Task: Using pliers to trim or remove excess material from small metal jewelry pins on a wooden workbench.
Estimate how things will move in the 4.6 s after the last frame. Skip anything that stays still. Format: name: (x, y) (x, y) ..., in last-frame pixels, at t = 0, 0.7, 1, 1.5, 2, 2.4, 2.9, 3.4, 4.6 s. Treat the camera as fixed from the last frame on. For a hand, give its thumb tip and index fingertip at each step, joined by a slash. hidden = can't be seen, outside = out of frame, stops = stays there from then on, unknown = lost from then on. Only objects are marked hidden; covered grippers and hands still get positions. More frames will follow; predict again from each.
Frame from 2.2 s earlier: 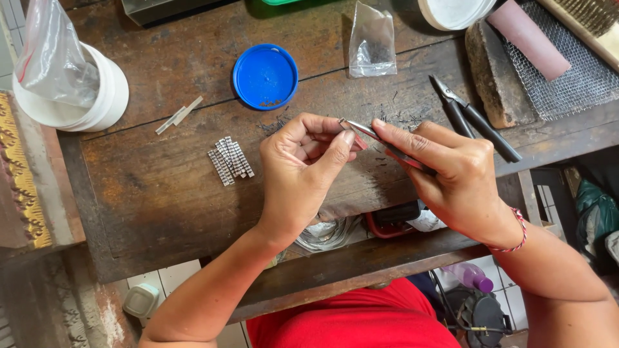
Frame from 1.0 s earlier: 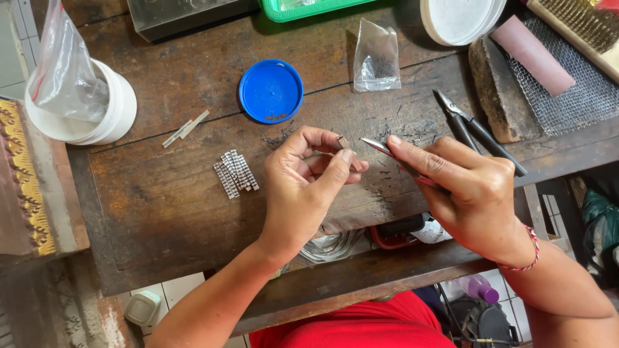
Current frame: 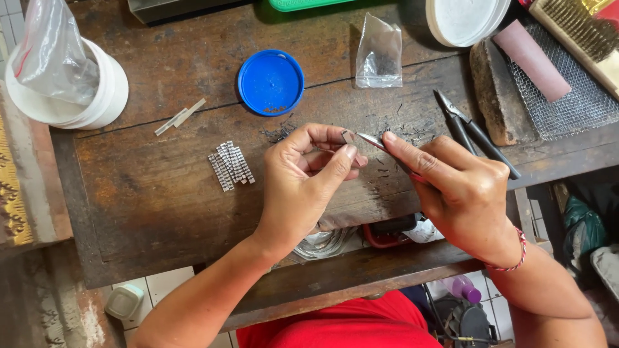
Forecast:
pointed steel pliers: (395, 155) (391, 164) (392, 164) (387, 165) (389, 167) (397, 172) (393, 177) (394, 174) (390, 166)
small silver strip with pins: (352, 145) (353, 145) (355, 148) (353, 146) (352, 145) (354, 150) (351, 153) (348, 155) (350, 160)
left hand: (352, 149)/(349, 145) (351, 145)/(349, 143) (345, 141)/(346, 145) (349, 147)/(350, 146) (352, 151)/(351, 148) (355, 157)/(356, 156) (352, 160)/(353, 156) (347, 160)/(349, 157) (349, 165)/(353, 163)
right hand: (427, 159)/(390, 140) (406, 168)/(384, 146) (404, 167)/(386, 144) (403, 169)/(381, 145) (396, 172)/(381, 147) (401, 181)/(380, 151) (405, 181)/(381, 153) (409, 179)/(382, 153) (414, 168)/(380, 154)

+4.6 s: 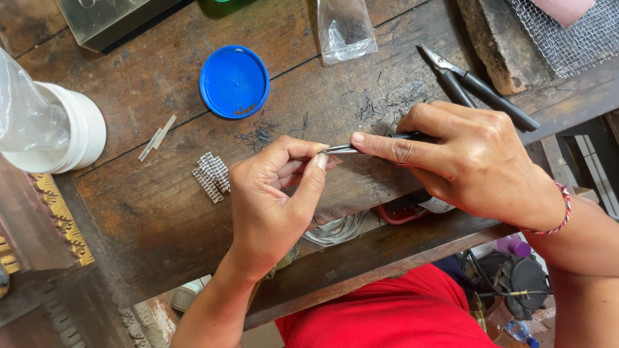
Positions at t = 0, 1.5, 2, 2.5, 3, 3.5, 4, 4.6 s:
left hand: (322, 159)/(327, 156) (325, 143)/(323, 144) (318, 147)/(314, 150) (314, 150)/(313, 157) (318, 151)/(314, 154) (317, 151)/(315, 155) (319, 152)/(315, 156) (325, 156)/(323, 161)
right hand: (401, 145)/(356, 138) (398, 148)/(362, 130) (401, 145)/(360, 131) (406, 141)/(361, 126) (399, 138)/(358, 141) (406, 133)/(355, 138) (404, 137)/(354, 139) (409, 134)/(360, 141)

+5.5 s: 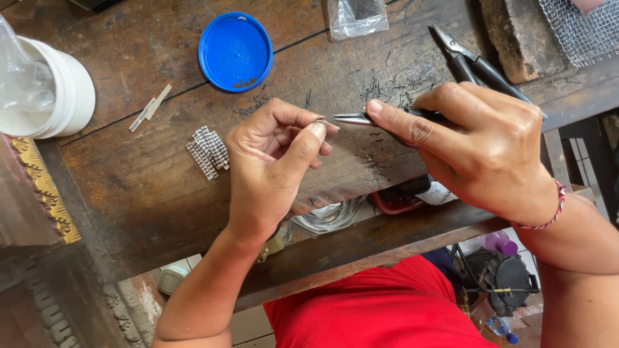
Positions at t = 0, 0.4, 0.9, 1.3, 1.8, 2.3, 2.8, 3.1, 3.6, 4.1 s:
pointed steel pliers: (381, 120) (376, 120) (373, 124) (373, 125) (373, 124) (374, 124) (376, 126) (377, 125) (374, 122) (426, 75)
small silver strip with pins: (321, 120) (323, 118) (324, 119) (326, 118) (327, 118) (328, 118) (331, 117) (332, 116) (314, 125) (129, 166)
left hand: (321, 126)/(321, 131) (323, 125)/(323, 130) (324, 127)/(324, 130) (325, 125)/(323, 131) (324, 126)/(324, 130) (325, 126)/(326, 132) (329, 127)/(329, 127) (330, 127)/(330, 127) (315, 130)/(310, 137) (130, 163)/(128, 167)
right hand: (413, 105)/(371, 105) (413, 112)/(370, 107) (410, 114)/(368, 112) (411, 116)/(368, 111) (406, 118)/(368, 113) (410, 117)/(367, 112) (411, 123)/(371, 113) (411, 119)/(371, 112) (407, 113)/(368, 108) (429, 71)/(424, 42)

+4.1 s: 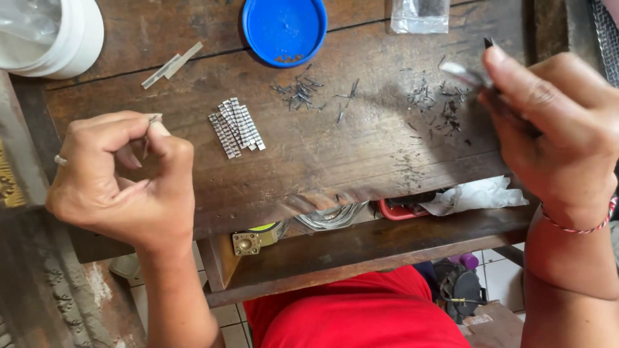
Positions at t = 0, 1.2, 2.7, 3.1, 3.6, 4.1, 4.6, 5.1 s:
pointed steel pliers: (484, 87) (387, 119) (405, 166) (424, 214) (406, 211) (400, 179) (409, 185) (399, 182)
small silver strip with pins: (152, 128) (146, 129) (323, 149) (395, 176) (370, 155) stops
left hand: (152, 124)/(152, 129) (149, 118)/(148, 123) (319, 154)/(320, 158) (391, 180)/(385, 184) (366, 154)/(365, 165) (366, 159)/(364, 167) stops
right hand: (485, 84)/(493, 53) (454, 103)/(369, 112) (404, 174)/(396, 140) (435, 239)/(395, 225) (404, 231)/(369, 193) (422, 191)/(413, 160) (414, 192)/(413, 160) (411, 190)/(400, 157)

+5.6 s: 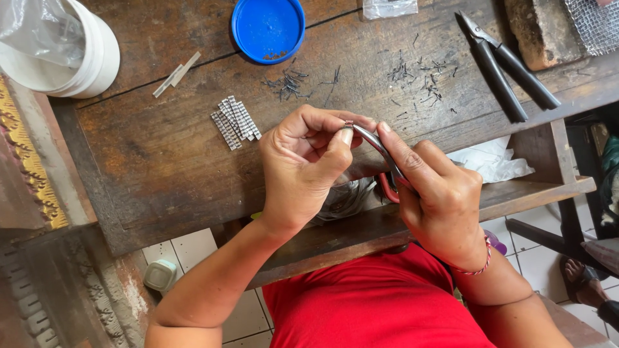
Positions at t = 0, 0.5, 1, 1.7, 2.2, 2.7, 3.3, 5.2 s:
pointed steel pliers: (383, 153) (385, 151) (385, 153) (406, 157) (398, 156) (404, 173) (401, 149) (446, 174)
small silver strip with pins: (347, 128) (349, 130) (350, 133) (367, 147) (362, 142) (374, 150) (373, 141) (299, 139)
left hand: (349, 132)/(342, 134) (351, 136)/(346, 137) (350, 138)/(346, 143) (363, 144)/(355, 132) (362, 142)/(359, 140) (374, 155)/(377, 147) (366, 143)/(362, 128) (271, 77)/(264, 61)
right hand: (413, 165)/(385, 130) (420, 167)/(390, 133) (408, 161)/(385, 131) (416, 157)/(400, 132) (428, 164)/(393, 132) (402, 192)/(381, 162) (428, 150)/(403, 125) (439, 159)/(441, 146)

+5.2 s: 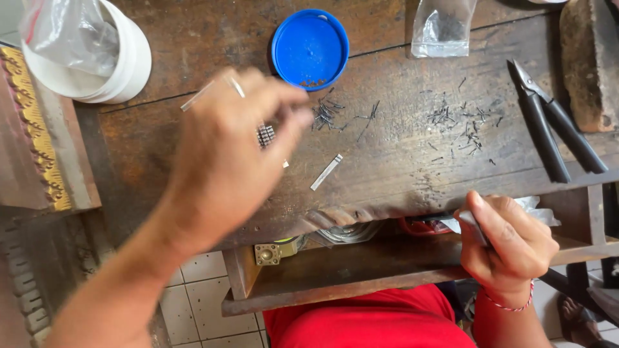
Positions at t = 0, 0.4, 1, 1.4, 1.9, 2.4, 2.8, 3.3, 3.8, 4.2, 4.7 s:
pointed steel pliers: (474, 227) (486, 234) (484, 233) (474, 233) (467, 243) (486, 261) (479, 255) (482, 238) (421, 176) (317, 169) (354, 169)
right hand: (467, 208)/(473, 198) (477, 216)/(480, 201) (477, 215)/(478, 200) (478, 215)/(470, 198) (489, 253)/(463, 217) (508, 265)/(478, 229) (507, 268)/(473, 224) (498, 226)/(486, 207) (450, 168)/(424, 151) (330, 166)/(301, 139) (371, 167)/(344, 141)

